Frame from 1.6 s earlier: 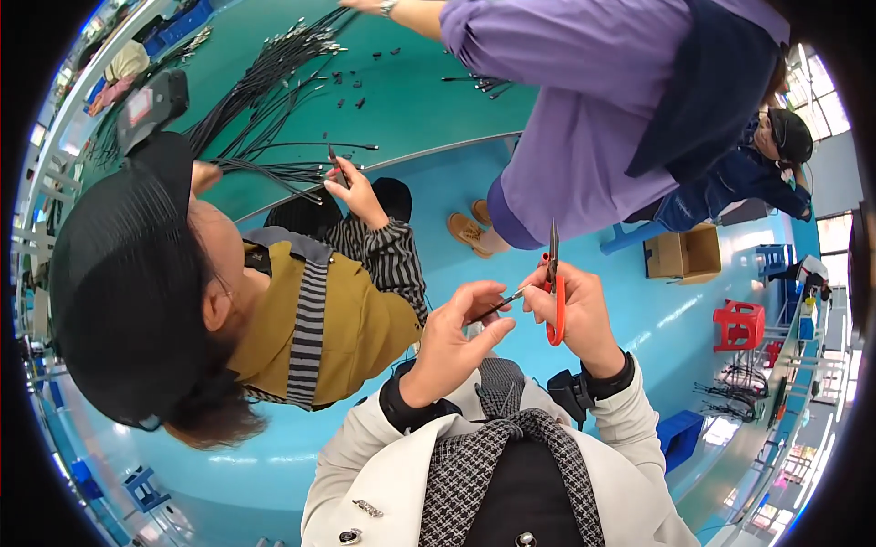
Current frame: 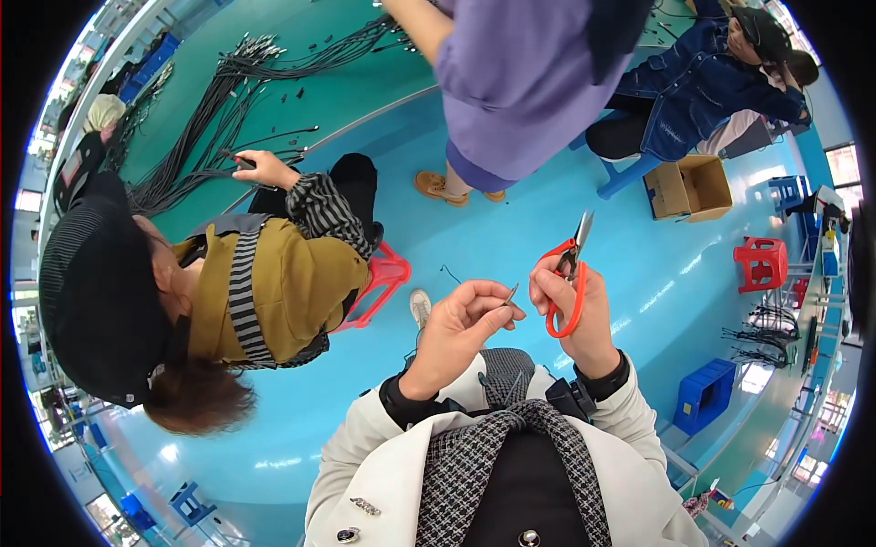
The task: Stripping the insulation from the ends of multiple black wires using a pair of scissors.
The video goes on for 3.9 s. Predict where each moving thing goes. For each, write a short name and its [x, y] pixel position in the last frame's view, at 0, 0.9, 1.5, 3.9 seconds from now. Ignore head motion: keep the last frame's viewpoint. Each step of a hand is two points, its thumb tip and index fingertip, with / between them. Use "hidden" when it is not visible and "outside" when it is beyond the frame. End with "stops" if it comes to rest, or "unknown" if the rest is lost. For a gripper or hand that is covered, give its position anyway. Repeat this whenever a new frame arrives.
red-handled scissors: [571, 267] [512, 245] [511, 221] hidden
black wire with silver tip: [501, 305] [474, 275] [470, 247] hidden
left hand: [508, 310]/[507, 290] [471, 283]/[469, 270] [472, 255]/[474, 249] [369, 122]/[384, 115]
right hand: [543, 277]/[532, 274] [481, 250]/[483, 256] [481, 227]/[485, 233] unknown

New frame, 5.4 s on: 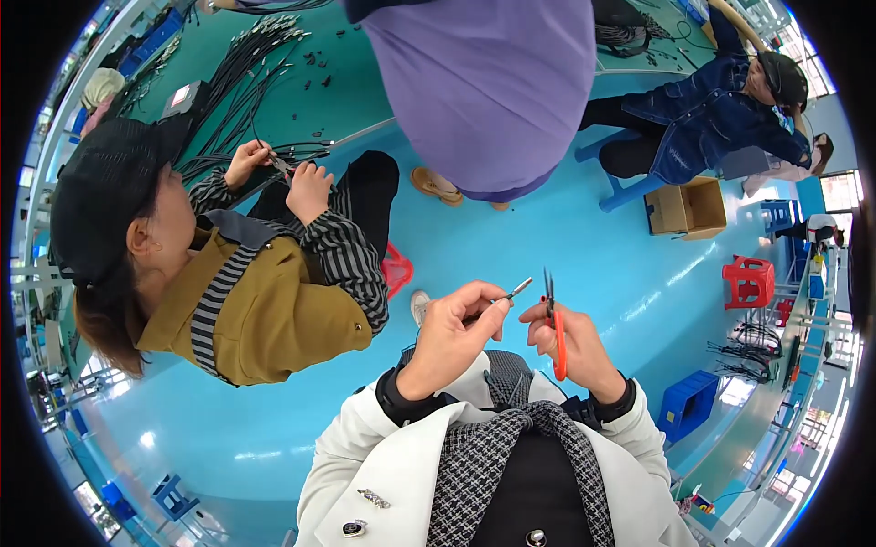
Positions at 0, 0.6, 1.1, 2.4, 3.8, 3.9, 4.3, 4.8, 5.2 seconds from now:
red-handled scissors: [554, 317] [542, 344] [538, 346] [536, 345] [543, 358] [543, 358] [553, 364] [553, 385] [593, 330]
black wire with silver tip: [504, 298] [517, 321] [508, 329] [513, 324] [517, 334] [518, 334] [529, 334] [507, 340] [549, 355]
left hand: [504, 308]/[507, 306] [518, 325]/[519, 326] [515, 333]/[514, 330] [503, 327]/[512, 336] [509, 339]/[516, 345] [510, 339]/[517, 345] [515, 348]/[521, 342] [498, 348]/[503, 342] [542, 362]/[544, 365]
right hand: [538, 324]/[530, 323] [534, 360]/[527, 366] [526, 356]/[533, 367] [517, 360]/[530, 356] [522, 375]/[537, 370] [523, 375]/[536, 369] [535, 376]/[547, 389] [542, 381]/[550, 396] [566, 348]/[562, 346]

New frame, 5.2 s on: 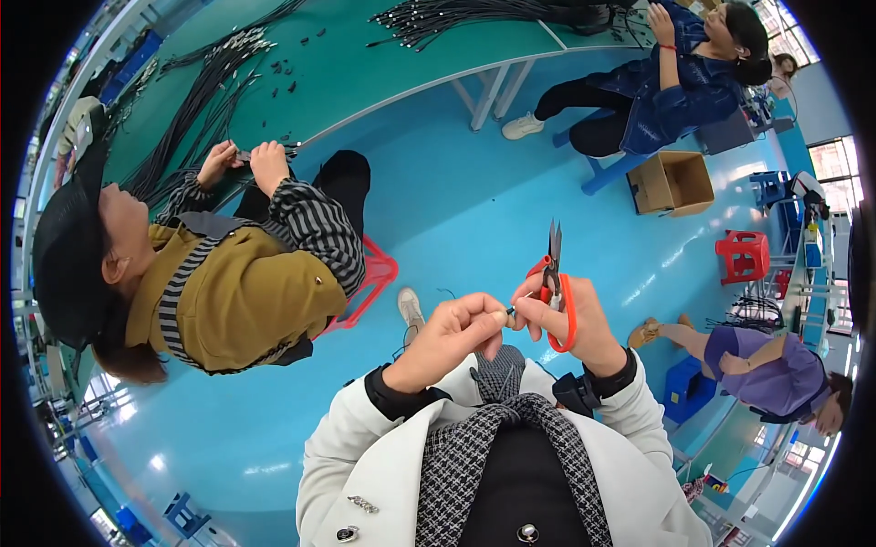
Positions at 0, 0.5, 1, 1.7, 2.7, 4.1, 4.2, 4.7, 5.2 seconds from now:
red-handled scissors: [554, 280] [554, 282] [554, 287] [560, 283] [608, 263] [627, 261] [625, 264] [592, 289] [601, 293]
black wire with silver tip: [509, 312] [502, 312] [500, 316] [507, 312] [498, 300] [545, 286] [542, 289] [526, 285] [530, 288]
left hand: [503, 320]/[507, 323] [497, 319]/[497, 313] [494, 313]/[499, 316] [499, 307]/[506, 317] [492, 257]/[503, 264] [541, 293]/[544, 292] [539, 296]/[542, 297] [520, 295]/[522, 298] [526, 297]/[526, 293]
right hand: [525, 301]/[523, 301] [518, 305]/[514, 305] [518, 313]/[512, 309] [523, 312]/[514, 305] [572, 290]/[563, 282] [586, 282]/[579, 272] [583, 284]/[576, 274] [569, 299]/[590, 284] [570, 302]/[583, 295]

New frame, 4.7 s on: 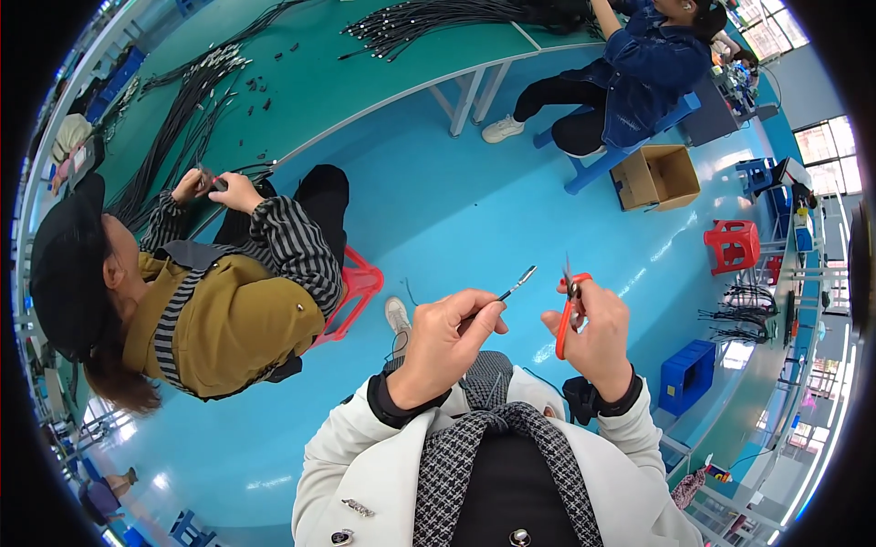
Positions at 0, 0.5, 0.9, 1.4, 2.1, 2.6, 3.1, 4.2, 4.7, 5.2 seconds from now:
red-handled scissors: [569, 298] [578, 301] [588, 279] [568, 298] [579, 278] [574, 284] [568, 273] [587, 272] stops
black wire with silver tip: [501, 298] [505, 302] [518, 319] [496, 323] [514, 307] [503, 316] [511, 299] [502, 294] [509, 290] [512, 296]
left hand: [495, 309]/[498, 312] [501, 311]/[500, 307] [510, 328]/[513, 323] [519, 319]/[521, 311] [519, 311]/[519, 309] [516, 318]/[517, 311] [504, 313]/[510, 309] [477, 256]/[485, 259] [486, 247]/[491, 234] [518, 302]/[523, 295]
right hand: [546, 309]/[567, 292] [546, 313]/[560, 304] [557, 287]/[548, 290] [534, 301]/[532, 304] [548, 286]/[541, 293] [544, 292]/[540, 302] [539, 279]/[534, 291] [556, 271]/[553, 285] [557, 272]/[556, 287] [565, 268]/[555, 280]

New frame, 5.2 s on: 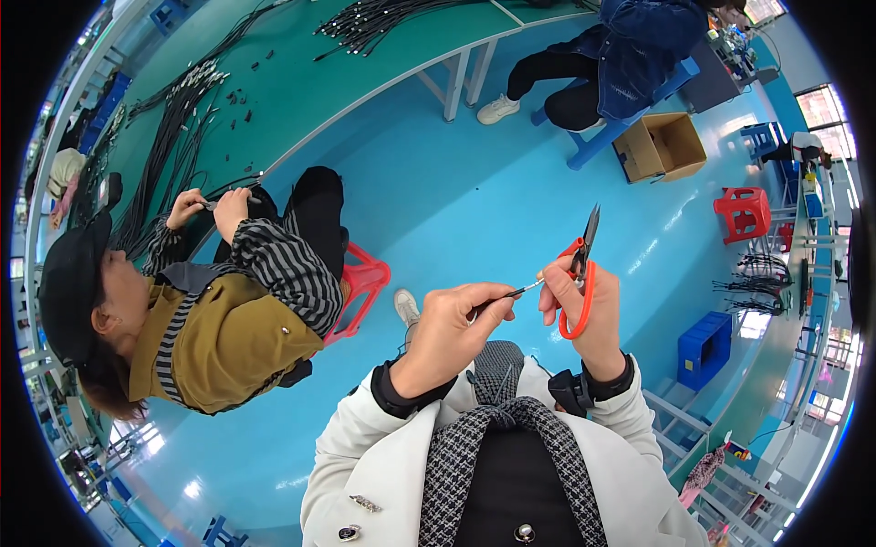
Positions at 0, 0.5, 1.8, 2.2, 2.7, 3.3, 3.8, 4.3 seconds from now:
red-handled scissors: [582, 267] [593, 270] [540, 271] [552, 284] [520, 296] [558, 266] [535, 281] [546, 284]
black wire with silver tip: [498, 299] [501, 294] [494, 296] [472, 292] [485, 305] [480, 301] [485, 307] [483, 312]
left hand: [506, 304]/[511, 296] [496, 304]/[500, 290] [483, 308]/[497, 315] [465, 297]/[481, 301] [479, 303]/[495, 311] [474, 301]/[488, 312] [478, 310]/[493, 319] [474, 315]/[490, 318]
right hand: [553, 267]/[544, 279] [565, 270]/[556, 265] [520, 276]/[511, 292] [518, 286]/[522, 275] [500, 310]/[504, 291] [521, 275]/[524, 278] [502, 299]/[500, 300] [510, 297]/[506, 294]

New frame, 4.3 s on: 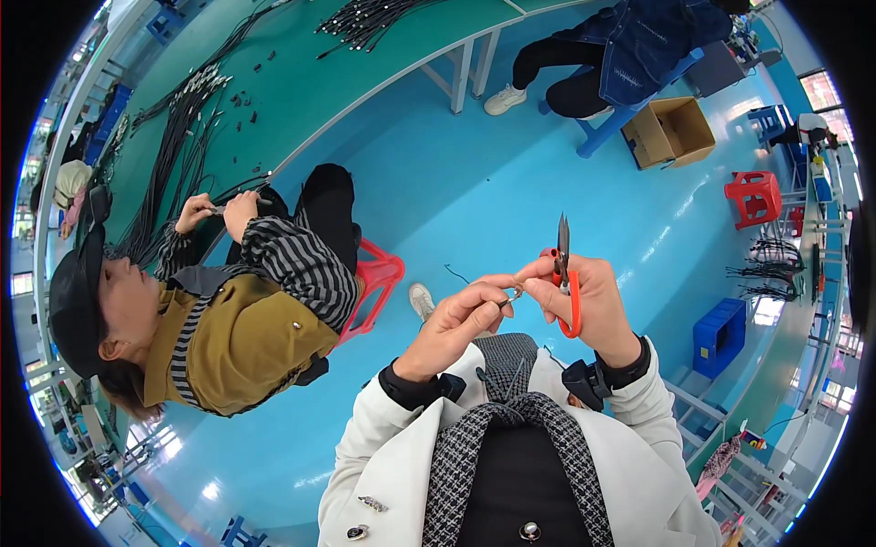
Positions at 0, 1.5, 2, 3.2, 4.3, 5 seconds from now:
red-handled scissors: [565, 273] [628, 432] [633, 471] [668, 487] [672, 507] [695, 498]
black wire with silver tip: [502, 304] [616, 410] [625, 458] [673, 465] [691, 494] [708, 488]
left hand: [493, 307]/[509, 310] [612, 409]/[612, 414] [623, 457]/[619, 459] [672, 461]/[667, 465] [692, 494]/[688, 496] [709, 487]/[706, 489]
right hand: [529, 288]/[525, 284] [624, 421]/[624, 412] [631, 467]/[630, 458] [673, 478]/[672, 473] [674, 505]/[669, 508] [698, 496]/[689, 502]

